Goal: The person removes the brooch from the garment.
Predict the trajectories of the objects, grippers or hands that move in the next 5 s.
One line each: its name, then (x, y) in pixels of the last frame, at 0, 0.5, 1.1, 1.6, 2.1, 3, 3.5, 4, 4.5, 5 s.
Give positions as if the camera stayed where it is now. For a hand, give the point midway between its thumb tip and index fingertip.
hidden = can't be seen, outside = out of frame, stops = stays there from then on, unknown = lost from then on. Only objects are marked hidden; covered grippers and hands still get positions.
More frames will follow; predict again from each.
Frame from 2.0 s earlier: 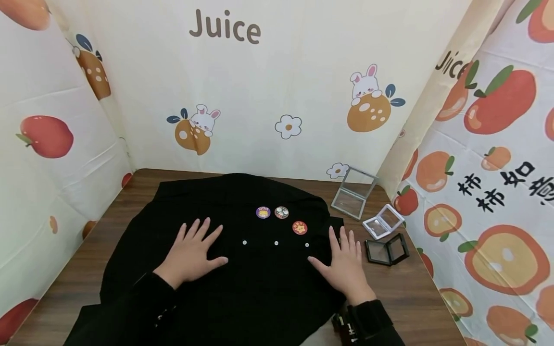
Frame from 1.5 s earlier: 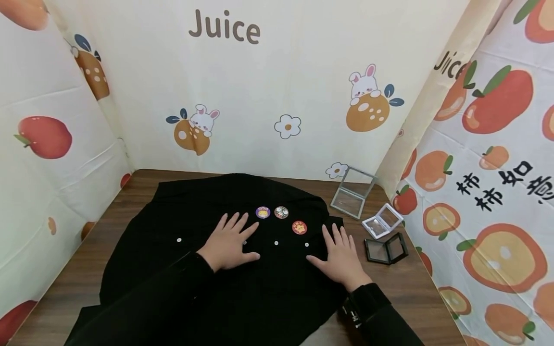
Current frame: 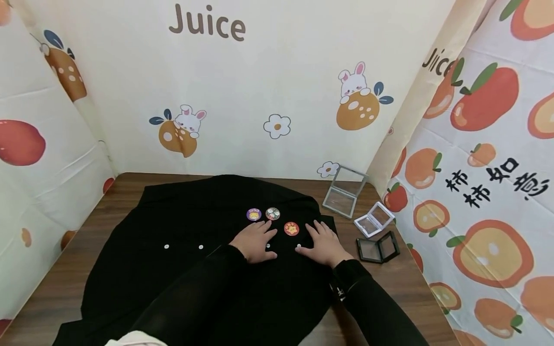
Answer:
round red and orange brooch: (292, 229) (292, 229) (293, 228) (294, 228) (295, 226) (289, 216) (290, 218) (291, 220) (290, 218) (285, 217)
left hand: (277, 245) (287, 245) (290, 234) (291, 233) (293, 228) (284, 215) (290, 227) (292, 231) (289, 226) (282, 224)

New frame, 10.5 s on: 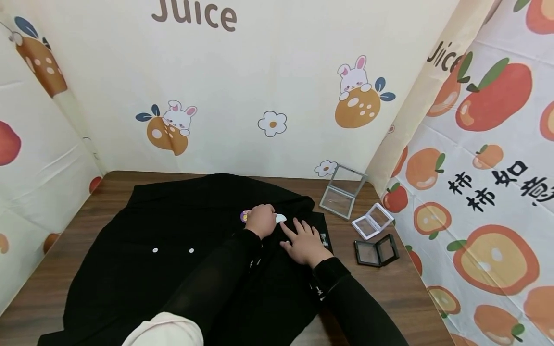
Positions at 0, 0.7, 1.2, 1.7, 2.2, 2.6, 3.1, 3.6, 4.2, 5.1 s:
round red and orange brooch: (280, 218) (280, 218) (280, 218) (277, 218) (273, 220) (271, 222) (260, 222) (251, 225) (253, 240) (251, 241)
left hand: (275, 215) (275, 217) (276, 215) (272, 216) (268, 216) (266, 219) (252, 220) (241, 225) (244, 243) (243, 243)

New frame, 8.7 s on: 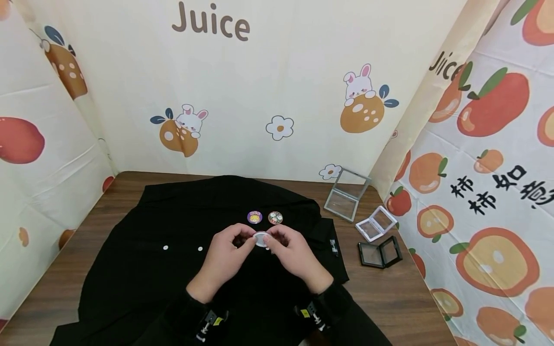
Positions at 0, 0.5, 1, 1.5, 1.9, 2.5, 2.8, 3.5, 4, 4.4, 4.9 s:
round red and orange brooch: (262, 238) (266, 244) (269, 251) (282, 244) (302, 227) (334, 193) (341, 188) (337, 199) stops
left hand: (256, 239) (259, 243) (261, 249) (248, 252) (239, 259) (238, 259) unknown
right hand: (264, 239) (263, 243) (267, 251) (277, 243) (299, 227) (332, 194) (340, 190) (341, 202) stops

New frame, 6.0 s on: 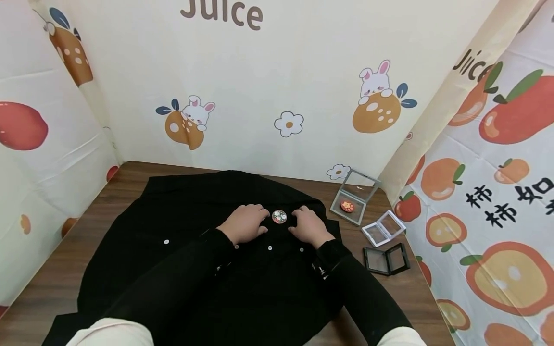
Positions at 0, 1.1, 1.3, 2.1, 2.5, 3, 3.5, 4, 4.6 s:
round green and white patterned brooch: (279, 217) (280, 217) (280, 216) (280, 209) stops
left hand: (268, 224) (278, 219) (278, 218) (278, 208) (276, 203) (277, 209) unknown
right hand: (291, 221) (291, 222) (291, 222) (289, 223) (283, 221) stops

